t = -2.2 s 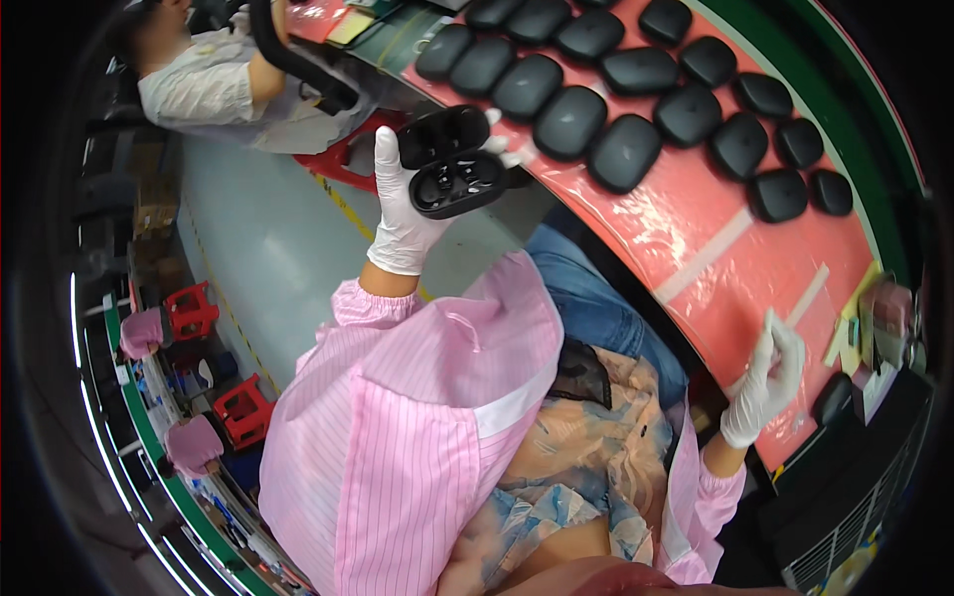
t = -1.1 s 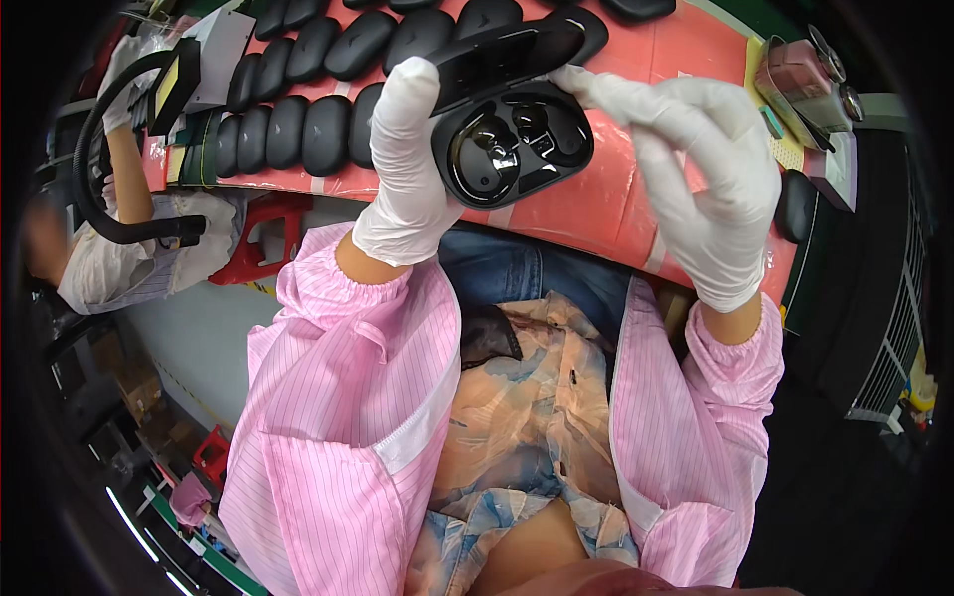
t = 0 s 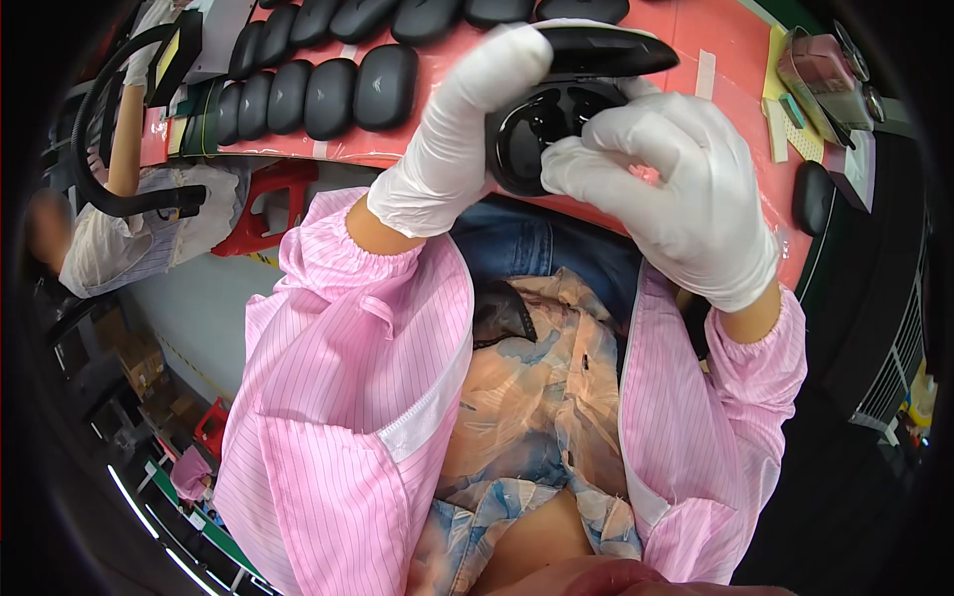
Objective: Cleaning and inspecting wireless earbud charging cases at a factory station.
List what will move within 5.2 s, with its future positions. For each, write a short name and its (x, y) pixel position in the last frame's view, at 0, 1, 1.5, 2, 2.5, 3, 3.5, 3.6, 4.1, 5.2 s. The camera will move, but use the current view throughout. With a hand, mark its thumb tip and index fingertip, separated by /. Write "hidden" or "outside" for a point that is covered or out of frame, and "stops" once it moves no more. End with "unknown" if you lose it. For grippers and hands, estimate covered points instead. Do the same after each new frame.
black earbud charging case: (563, 107) (564, 107) (594, 127) (593, 87) (596, 83) (592, 66) (594, 92) (606, 101) (625, 144) (616, 126)
small white cleaning cloth: (559, 161) (688, 116) (785, 98) hidden (624, 139) (725, 132) (672, 130) (690, 135) (649, 132) (712, 143)
left hand: (511, 24)/(607, 35) outside/(623, 45) (538, 18)/(642, 62) outside/(623, 18) outside/(625, 11) outside/(613, 4) (457, 3)/(613, 16) outside/(644, 27) (624, 49)/(673, 84) outside/(655, 72)
right hand: (607, 171)/(580, 141) (697, 148)/(680, 121) (804, 135)/(807, 110) unknown

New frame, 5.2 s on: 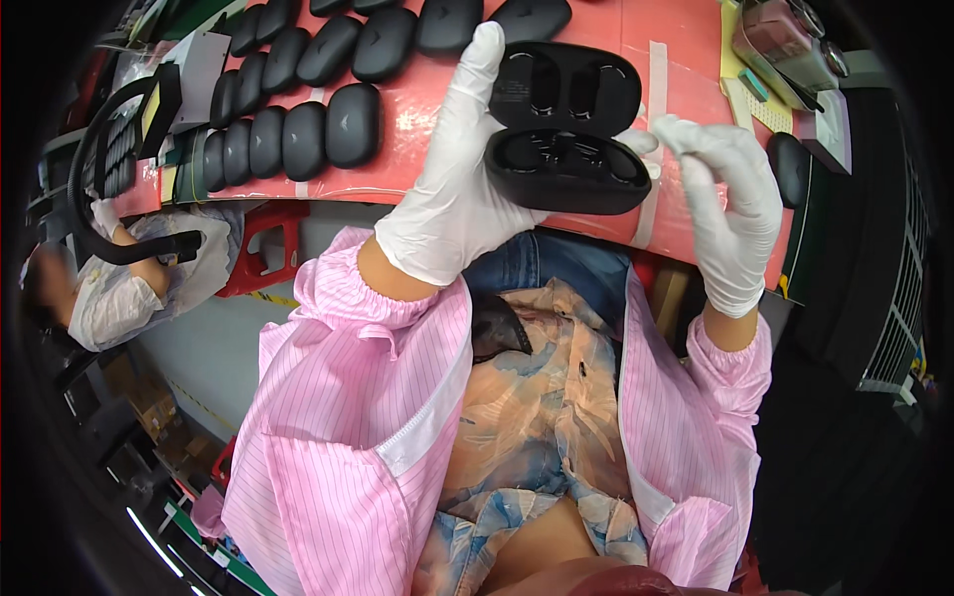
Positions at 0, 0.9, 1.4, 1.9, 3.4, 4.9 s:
black earbud charging case: (566, 133) (599, 148) (616, 149) (599, 171) (600, 156) (571, 125)
small white cleaning cloth: (669, 131) (714, 104) (713, 129) (669, 138) (656, 142) (544, 198)
left hand: (458, 25)/(600, 71) (557, 26)/(651, 110) (579, 95)/(607, 106) (567, 120)/(612, 136) (599, 180)/(591, 57) (518, 71)/(570, 82)
right hand: (676, 166)/(664, 139) (728, 142)/(711, 113) (692, 172)/(691, 141) (672, 165)/(662, 138) (636, 179)/(626, 145) (574, 222)/(541, 196)

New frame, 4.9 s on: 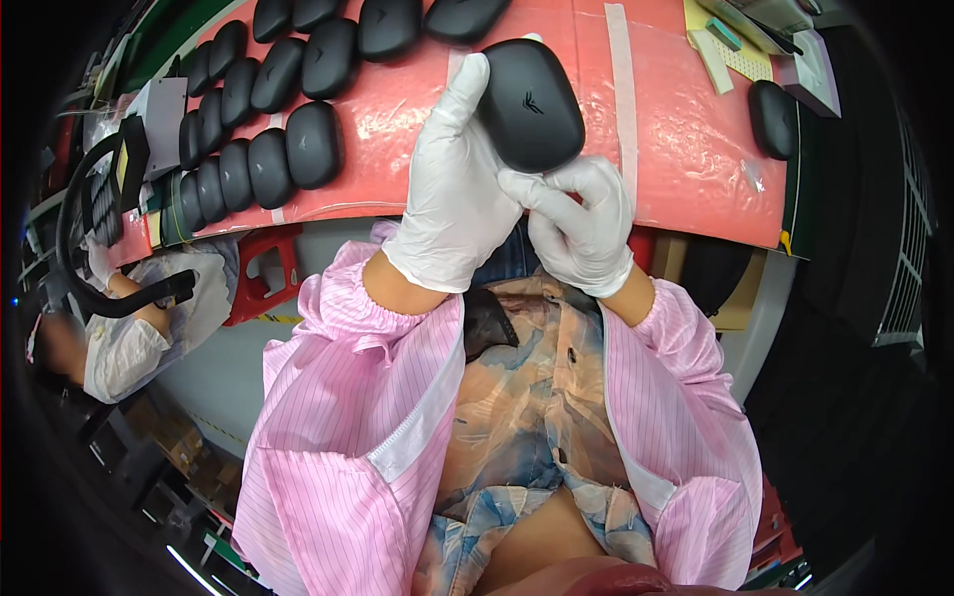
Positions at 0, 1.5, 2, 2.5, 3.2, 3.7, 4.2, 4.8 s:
black earbud charging case: (529, 104) (500, 114) (648, 124) (723, 129) (897, 207) hidden hidden hidden
black earbud charging case: (772, 119) (772, 119) (772, 119) (751, 108) (915, 222) hidden hidden hidden
small white cleaning cloth: (516, 185) (521, 214) (659, 103) stops
left hand: (461, 59)/(520, 59) (426, 28)/(610, 35) (605, 108)/(592, 59) (597, 123)/(604, 107) (622, 135)/(619, 114) (625, 154)/(618, 127) (610, 167)/(612, 146) (624, 167)/(615, 141)
right hand: (553, 204)/(512, 183) (577, 217)/(535, 200) (649, 166)/(676, 112) (728, 146)/(743, 131) (893, 221)/(909, 230) unknown

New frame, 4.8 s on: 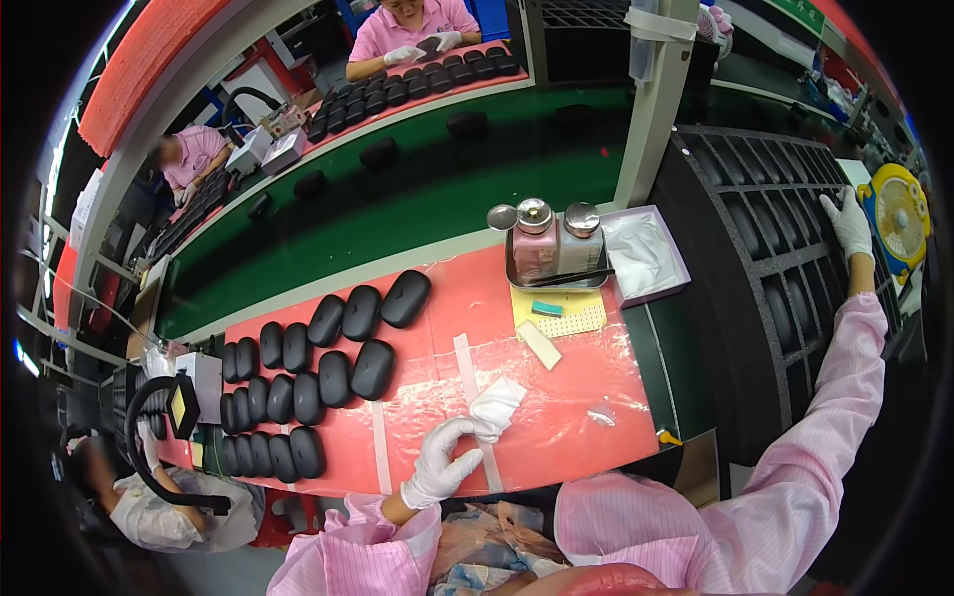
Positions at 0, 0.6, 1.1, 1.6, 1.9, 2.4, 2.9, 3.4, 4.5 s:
black earbud charging case: hidden hidden hidden (319, 184) (319, 184) (344, 164) (424, 145) (402, 195) (444, 363)
black earbud charging case: hidden hidden hidden (417, 138) (417, 138) (417, 138) (407, 135) (390, 185) (442, 313)
left hand: (485, 454)/(486, 433) (483, 451)/(487, 432) (378, 441)/(383, 423) (286, 307)/(299, 293) (349, 219)/(345, 194) (354, 171)/(332, 151) (432, 164)/(427, 145) (406, 217)/(404, 175) (460, 218)/(467, 166)
right hand: (828, 200)/(836, 191) (829, 213)/(837, 227) (572, 440)/(532, 402) (394, 488)/(391, 489) (514, 483)/(521, 486) (513, 474)/(521, 465) (510, 470)/(519, 461) (512, 472)/(522, 460) (499, 465)/(510, 459)

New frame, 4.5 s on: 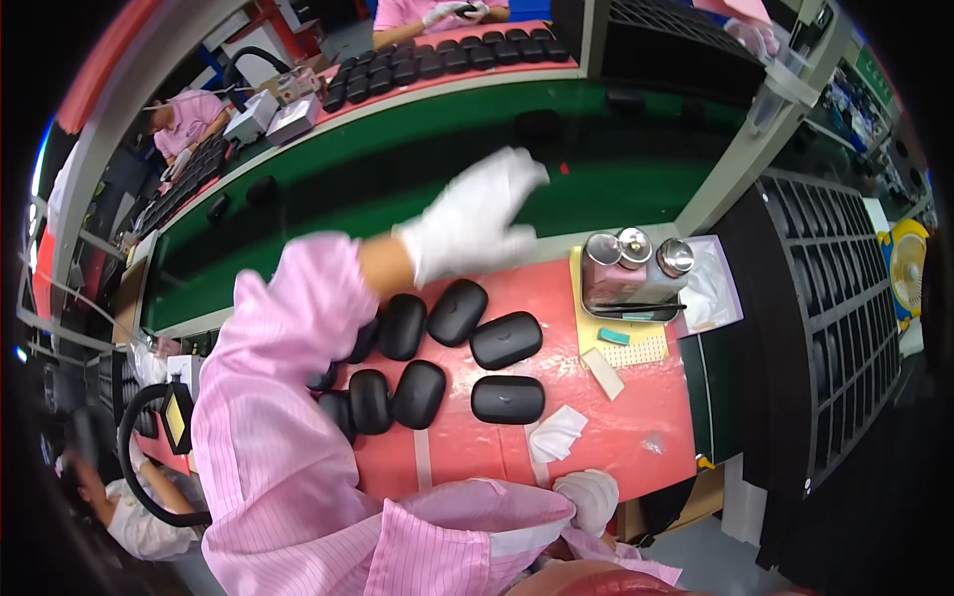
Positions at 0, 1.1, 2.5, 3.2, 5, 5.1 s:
small white cleaning cloth: (558, 434) (558, 434) (558, 434) (550, 436) (641, 231) (647, 230)
black earbud charging case: (537, 124) (517, 530) (562, 507) (446, 502) (292, 565) (292, 566)
left hand: (533, 232)/(548, 173) (522, 529)/(540, 446) (554, 527)/(555, 471) (375, 483)/(461, 424) (245, 557)/(302, 517) (244, 554)/(297, 506)
right hand: (551, 497)/(563, 491) (549, 532)/(569, 485) (627, 492)/(623, 492) (558, 443)/(571, 420) (649, 234)/(647, 222) (648, 235)/(646, 226)

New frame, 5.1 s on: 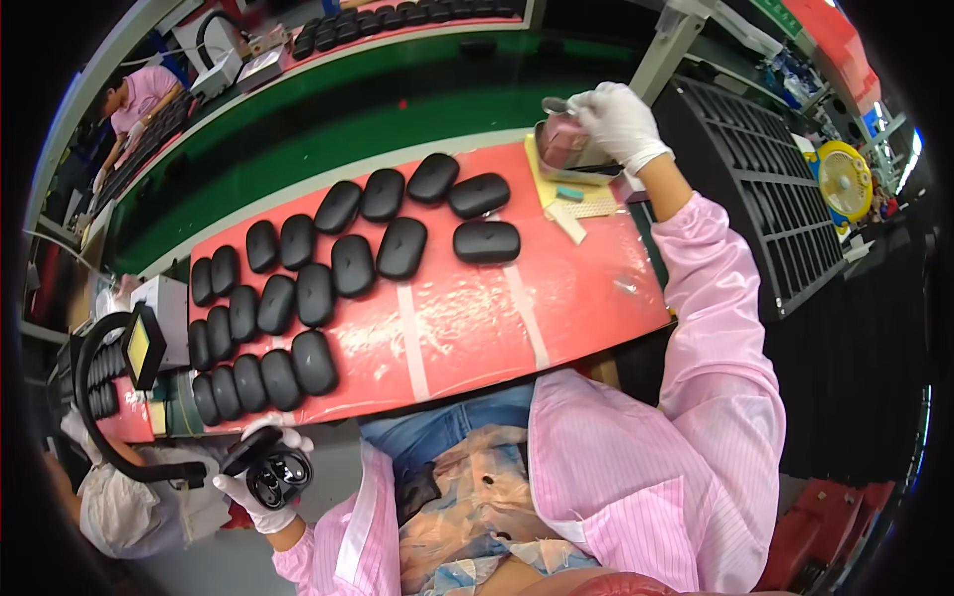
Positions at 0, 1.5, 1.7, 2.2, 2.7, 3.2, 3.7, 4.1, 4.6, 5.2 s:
small white cleaning cloth: (578, 104) (511, 266) (499, 275) (422, 341) (446, 297) (416, 353) (424, 337) (446, 348) (493, 270) (453, 323)
black earbud charging case: (273, 469) (379, 338) (406, 307) (408, 331) (407, 329) (424, 335) (428, 341) (429, 341) (439, 330) (444, 337)
left hand: (215, 476)/(273, 408) (297, 338)/(373, 289) (314, 301)/(409, 248) (342, 311)/(416, 257) (341, 310)/(415, 265) (350, 306)/(426, 273) (370, 312)/(429, 290) (375, 305)/(449, 283) (368, 285)/(450, 285) (374, 295)/(449, 286)
right hand: (579, 108)/(577, 107) (518, 282)/(506, 272) (527, 275)/(511, 268) (482, 324)/(450, 326) (485, 299)/(466, 291) (462, 332)/(439, 331) (474, 315)/(447, 315) (498, 313)/(476, 313) (527, 258)/(512, 242) (501, 298)/(476, 300)

